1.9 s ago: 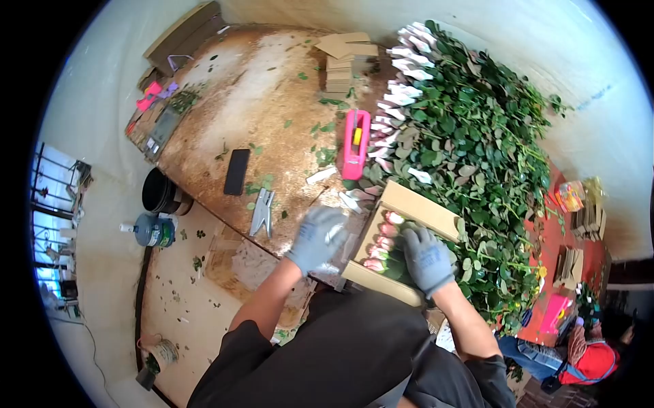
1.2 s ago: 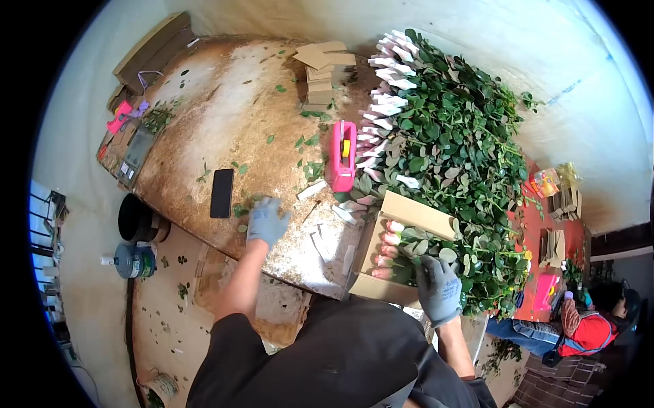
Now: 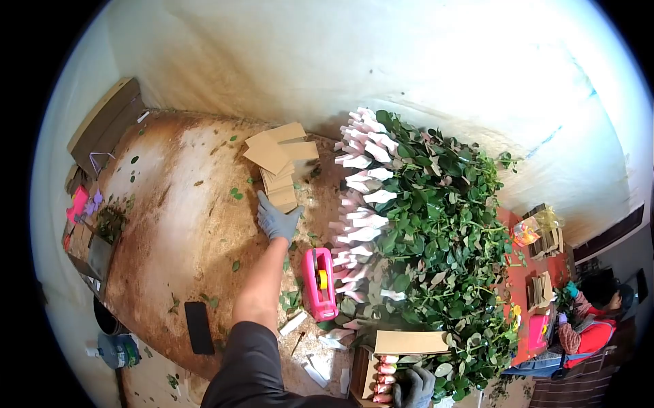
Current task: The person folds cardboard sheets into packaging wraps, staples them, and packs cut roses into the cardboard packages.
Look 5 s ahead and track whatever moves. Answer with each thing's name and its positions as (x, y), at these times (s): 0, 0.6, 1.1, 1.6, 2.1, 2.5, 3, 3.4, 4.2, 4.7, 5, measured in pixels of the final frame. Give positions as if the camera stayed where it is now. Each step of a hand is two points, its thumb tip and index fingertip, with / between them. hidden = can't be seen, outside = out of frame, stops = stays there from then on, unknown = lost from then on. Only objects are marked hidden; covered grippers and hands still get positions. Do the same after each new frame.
rose bunch in cardboard wrap: (401, 369) (402, 363) (402, 370) (404, 374) (407, 375) (408, 374) (406, 371) (405, 374) (410, 379) (413, 388) (421, 394)
stack of small cardboard sheets: (277, 180) (275, 185) (258, 219) (260, 285) (268, 314) (268, 315) (262, 302) (270, 333) (277, 335) (283, 335) (282, 339)
single cardboard divider sheet: hidden hidden hidden hidden hidden hidden hidden (257, 293) (265, 305) (279, 310) (384, 381)
left hand: (301, 209)/(257, 191) (291, 213)/(259, 195) (275, 263)/(243, 241) (281, 332)/(247, 313) (296, 365)/(255, 342) (225, 270)/(224, 277) (243, 253)/(237, 254) (267, 319)/(259, 306) (284, 319)/(246, 300) (276, 313)/(260, 295) (373, 385)/(368, 380)
right hand: (400, 384)/(412, 371) (399, 385)/(405, 372) (401, 387)/(406, 375) (400, 391)/(405, 381) (398, 395)/(405, 383) (398, 394)/(404, 383) (396, 392)/(402, 379) (398, 393)/(405, 381) (401, 394)/(409, 384) (412, 395)/(418, 388) (418, 392)/(421, 376)

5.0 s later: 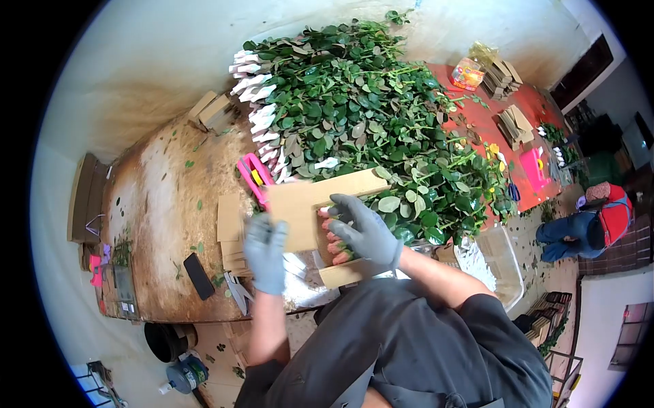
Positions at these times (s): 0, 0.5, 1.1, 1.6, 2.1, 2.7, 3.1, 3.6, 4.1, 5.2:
single cardboard divider sheet: (292, 216) (347, 227) (338, 237) (342, 218) (347, 228) (335, 207) hidden hidden hidden hidden
white bud sleeve scraps: (294, 267) (294, 267) (294, 267) (294, 267) (294, 267) (294, 267) (294, 267) (294, 267) (294, 267) (304, 308)
left hand: (281, 223)/(274, 218) (330, 236)/(323, 223) (344, 251)/(336, 223) (334, 246)/(335, 221) (343, 248)/(336, 221) (326, 238)/(327, 220) (353, 264)/(351, 245) (351, 267)/(353, 243) (348, 263)/(352, 250) (313, 290)/(308, 288)
right hand: (336, 222)/(338, 206) (347, 222)/(358, 222) (338, 231)/(334, 218) (353, 245)/(348, 231) (369, 285)/(360, 272) (351, 221)/(354, 211) (349, 219)/(355, 208) (339, 194)/(340, 188) (352, 239)/(346, 233) (355, 238)/(352, 230)

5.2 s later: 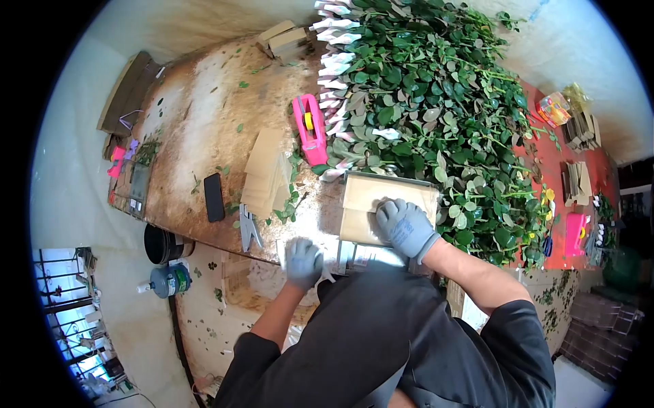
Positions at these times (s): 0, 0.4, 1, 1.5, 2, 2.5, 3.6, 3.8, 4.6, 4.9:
rose bunch in cardboard wrap: (388, 209) (385, 209) (387, 213) (382, 209) (389, 211) (388, 212) (387, 212) (382, 207) (382, 206) (376, 205)
metal plier stapler: (248, 227) (248, 227) (248, 227) (242, 224) (245, 248) (306, 274) (341, 207) (336, 209) (339, 178) (342, 180)
left hand: (321, 255)/(317, 252) (266, 303)/(257, 298) (273, 168)/(257, 151) (246, 235)/(237, 231) (256, 260)/(241, 251) (311, 299)/(315, 274) (326, 216)/(326, 207) (318, 215)/(321, 205) (329, 173)/(332, 167) (329, 175)/(329, 172)
right hand: (385, 224)/(386, 216) (387, 223)/(384, 211) (386, 223)/(380, 208) (391, 225)/(381, 211) (386, 225)/(379, 211) (385, 224)/(376, 212) (384, 226)/(368, 206) (390, 228)/(368, 207) (395, 229)/(379, 205) (385, 222)/(373, 203)

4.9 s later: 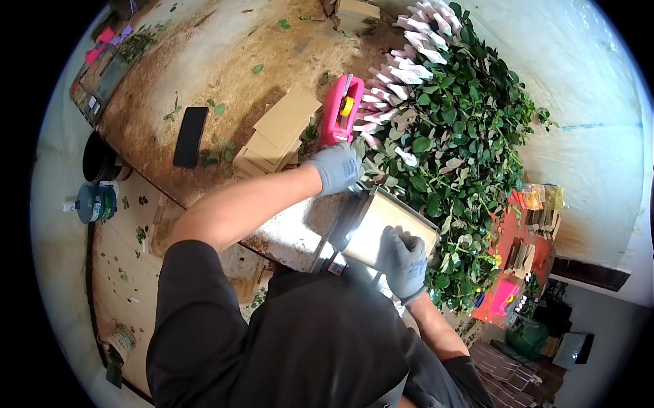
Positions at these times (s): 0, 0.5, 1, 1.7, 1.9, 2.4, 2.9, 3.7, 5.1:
rose bunch in cardboard wrap: (390, 232) (392, 230) (392, 232) (395, 240) (416, 242) (397, 236) (396, 238) (396, 237) (392, 231)
metal plier stapler: (358, 187) (326, 245) (334, 250) (348, 242) (413, 240) (421, 242) (438, 270) (439, 269) (279, 225)
left hand: (346, 176)/(346, 171) (314, 231)/(315, 225) (326, 241)/(326, 234) (343, 254)/(348, 243) (422, 261)/(412, 247) (384, 285)/(409, 250) (377, 274)/(408, 254) (377, 272)/(407, 255) (275, 234)/(272, 216)
right hand: (391, 249)/(391, 230) (393, 254)/(391, 231) (391, 254)/(393, 232) (394, 259)/(400, 240) (409, 265)/(425, 237) (417, 274)/(421, 254) (445, 298)/(441, 287) (440, 295)/(441, 288) (409, 188)/(411, 177)

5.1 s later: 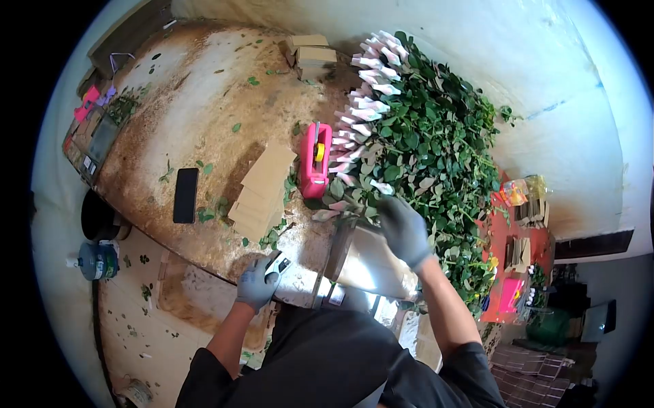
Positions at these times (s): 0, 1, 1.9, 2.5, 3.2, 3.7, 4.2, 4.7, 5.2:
rose bunch in cardboard wrap: (376, 259) (376, 259) (379, 263) (381, 262) (381, 262) (381, 262) (362, 258) (415, 281) (396, 268)
metal plier stapler: (277, 267) (262, 272) stops
left hand: (274, 276)/(269, 260) (246, 265)/(237, 256) (286, 268)/(286, 260) (307, 198)/(310, 197) (315, 186)/(305, 192) (396, 202)/(388, 206) (404, 245)/(400, 231) (397, 299)/(426, 272) (379, 294)/(405, 263)
right hand: (381, 214)/(381, 204) (285, 207)/(287, 215) (386, 256)/(388, 252) (317, 169)/(324, 168) (329, 280)/(332, 278) (458, 278)/(440, 291) (444, 310)/(432, 320) (413, 320)/(400, 327) (395, 308)/(387, 308)

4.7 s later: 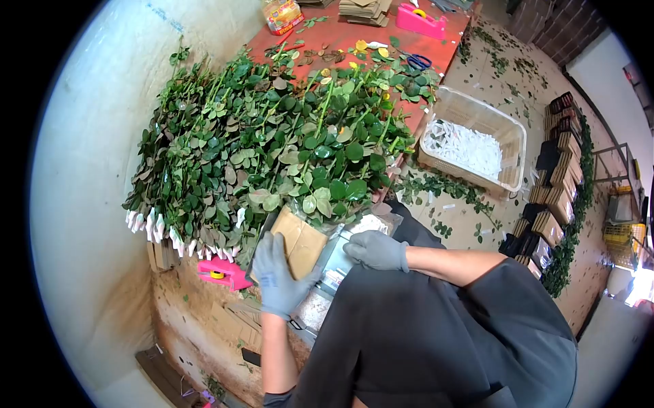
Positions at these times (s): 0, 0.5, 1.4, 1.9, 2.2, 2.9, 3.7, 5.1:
rose bunch in cardboard wrap: (294, 243) (291, 246) (289, 247) (284, 256) (286, 256) (310, 223) (519, 219) (538, 242)
left hand: (311, 268)/(281, 236) (316, 269)/(280, 242) (314, 275)/(282, 245) (290, 302)/(255, 300) (295, 297)/(274, 289) (324, 370)/(273, 334) (525, 236)/(500, 188) (530, 220)/(523, 221)
right hand: (347, 247)/(357, 257) (344, 245)/(349, 246) (341, 233)/(340, 228) (345, 232)/(347, 235) (327, 216)/(318, 219) (389, 149)/(358, 151) (515, 202)/(501, 198) (547, 253)/(541, 250)

